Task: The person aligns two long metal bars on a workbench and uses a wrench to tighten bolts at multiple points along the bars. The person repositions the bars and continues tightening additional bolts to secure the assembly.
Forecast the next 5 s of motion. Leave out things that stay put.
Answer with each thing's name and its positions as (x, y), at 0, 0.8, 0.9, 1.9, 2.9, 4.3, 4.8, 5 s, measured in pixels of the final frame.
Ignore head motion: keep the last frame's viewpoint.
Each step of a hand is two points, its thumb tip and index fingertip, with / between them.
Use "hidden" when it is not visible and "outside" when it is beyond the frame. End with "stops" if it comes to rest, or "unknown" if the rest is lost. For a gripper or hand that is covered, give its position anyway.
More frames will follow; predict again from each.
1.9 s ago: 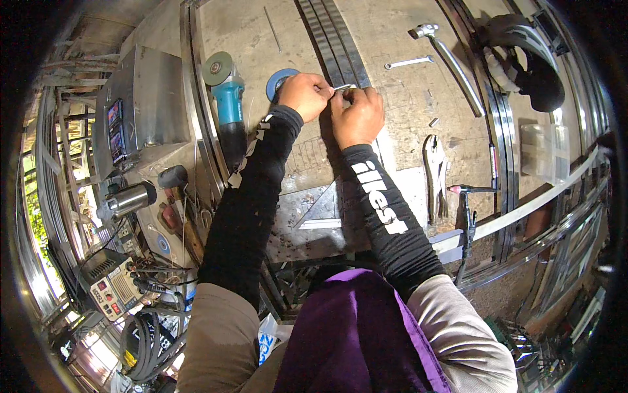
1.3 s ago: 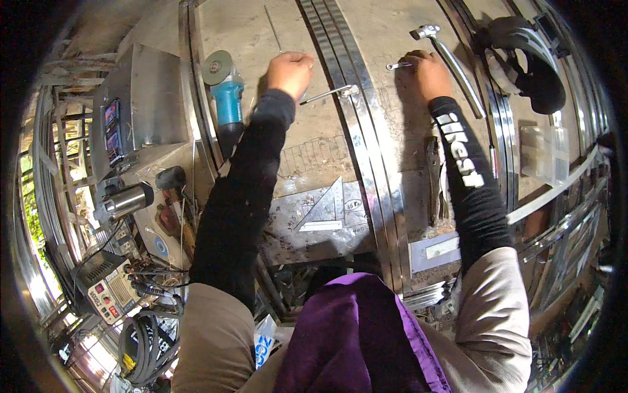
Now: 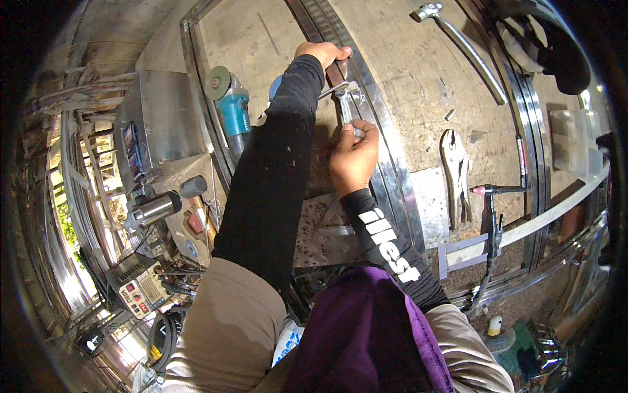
silver combination wrench: (348, 113) (359, 111) (365, 112) (313, 44) (344, 52) (326, 107) (366, 108) (374, 112)
steel rod with bent hook end: (333, 89) (338, 90) (339, 92) hidden (360, 84) (356, 81) (353, 81) (349, 82)
left hand: (346, 50)/(337, 54) (350, 51)/(329, 56) (354, 52)/(331, 56) (326, 48)/(323, 55) (342, 39)/(331, 51) (339, 39)/(330, 54) (336, 39)/(327, 52) (334, 39)/(325, 53)
right hand: (349, 126)/(356, 127) (361, 123)/(360, 130) (371, 120)/(370, 123) (315, 57)/(329, 46) (353, 29)/(355, 16) (311, 137)/(309, 129) (388, 141)/(386, 128) (399, 118)/(403, 93)

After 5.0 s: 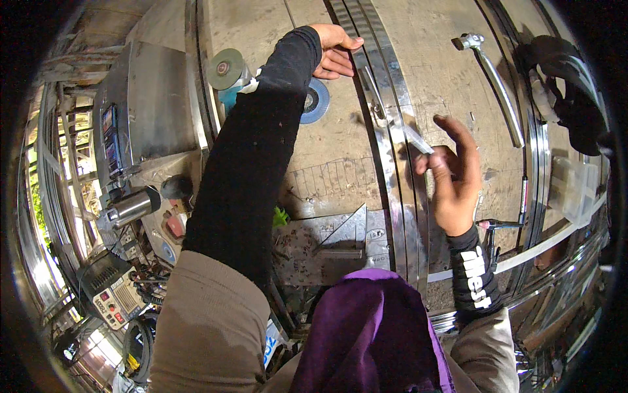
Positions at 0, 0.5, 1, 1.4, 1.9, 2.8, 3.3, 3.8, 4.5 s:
silver combination wrench: (420, 142) (394, 95) (405, 79) (395, 129) (381, 144) (371, 94) (402, 101) (332, 197) (337, 109)
steel rod with bent hook end: (374, 93) (376, 88) (372, 119) (370, 118) (369, 118) (386, 111) stops
left hand: (370, 45)/(352, 57) (383, 48)/(359, 59) (380, 48)/(360, 59) (378, 46)/(360, 58) (381, 48)/(361, 58) (370, 40)/(354, 52) (372, 49)/(356, 59) stops
right hand: (439, 152)/(446, 126) (391, 119)/(398, 109) (402, 99)/(405, 87) (401, 142)/(404, 148) (382, 141)/(377, 149) (354, 75)/(349, 70) (415, 100)/(415, 85) (343, 212)/(333, 197) (322, 110)/(316, 107)

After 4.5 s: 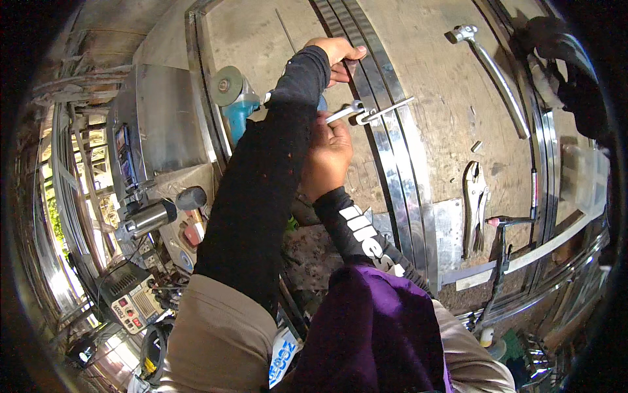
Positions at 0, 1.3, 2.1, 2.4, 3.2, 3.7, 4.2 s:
silver combination wrench: (336, 116) (344, 102) (340, 136) (346, 135) (370, 151) (379, 110) (350, 109)
steel rod with bent hook end: (386, 109) (384, 109) (383, 103) (385, 103) (371, 90) (371, 90) (367, 74)
right hand: (320, 119)/(315, 116) (337, 94)/(331, 86) (341, 129)/(330, 131) (343, 130)/(331, 138) (370, 160)/(365, 161) (386, 129)/(387, 117) (364, 115)/(370, 113)

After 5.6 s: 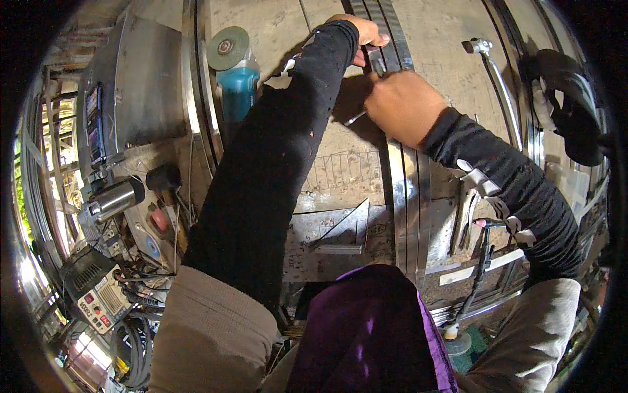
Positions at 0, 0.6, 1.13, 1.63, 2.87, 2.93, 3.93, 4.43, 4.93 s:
silver combination wrench: (363, 113) (351, 111) (352, 109) (353, 105) (355, 100) (355, 99) (326, 168) (332, 168) (332, 168)
steel rod with bent hook end: (383, 62) (360, 72) (385, 63) (394, 65) hidden hidden (382, 84) stops
right hand: (378, 110)/(384, 108) (374, 111)/(375, 110) (376, 110)/(375, 106) (377, 110)/(376, 105) (376, 106)/(378, 105) (375, 104)/(378, 104) (335, 176)/(336, 158) (385, 101)/(394, 104) (385, 105)/(395, 106)

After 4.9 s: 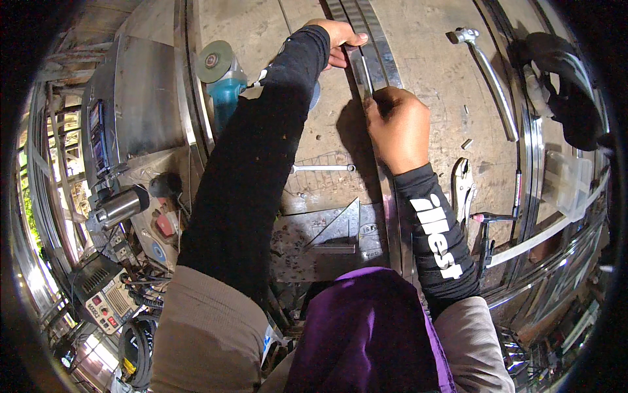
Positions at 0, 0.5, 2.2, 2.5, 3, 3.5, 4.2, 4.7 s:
steel rod with bent hook end: (368, 79) (357, 75) (369, 100) (382, 100) (404, 102) (426, 104) stops
right hand: (370, 104)/(380, 103) (368, 82)/(374, 81) (370, 109)/(375, 96) (369, 108)/(371, 96) (355, 109)/(356, 103) (359, 212)/(373, 211) (365, 164)/(371, 154) (421, 93)/(426, 93)

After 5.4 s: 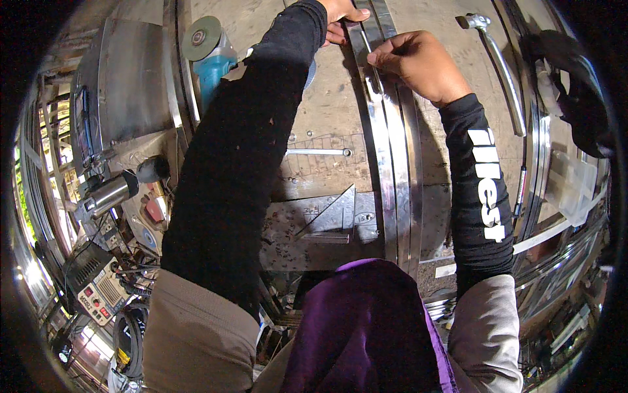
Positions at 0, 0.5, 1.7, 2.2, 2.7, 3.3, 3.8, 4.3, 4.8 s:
steel rod with bent hook end: (372, 61) (372, 64) (375, 64) (375, 64) (375, 54) (379, 55) (378, 54) (370, 48) (367, 42)
left hand: (366, 15)/(351, 27) (367, 15)/(352, 28) (371, 16)/(354, 28) (370, 14)/(356, 26) (374, 15)/(359, 24) (378, 17)/(364, 23) (376, 15)/(361, 20) (376, 15)/(361, 23) (376, 15)/(359, 25)
right hand: (370, 57)/(374, 61) (379, 59)/(372, 56) (389, 80)/(393, 80) (316, 141)/(317, 133) (383, 69)/(380, 62) (384, 85)/(377, 72) (383, 86)/(376, 73) (383, 83)/(383, 77) (378, 93)/(382, 88)

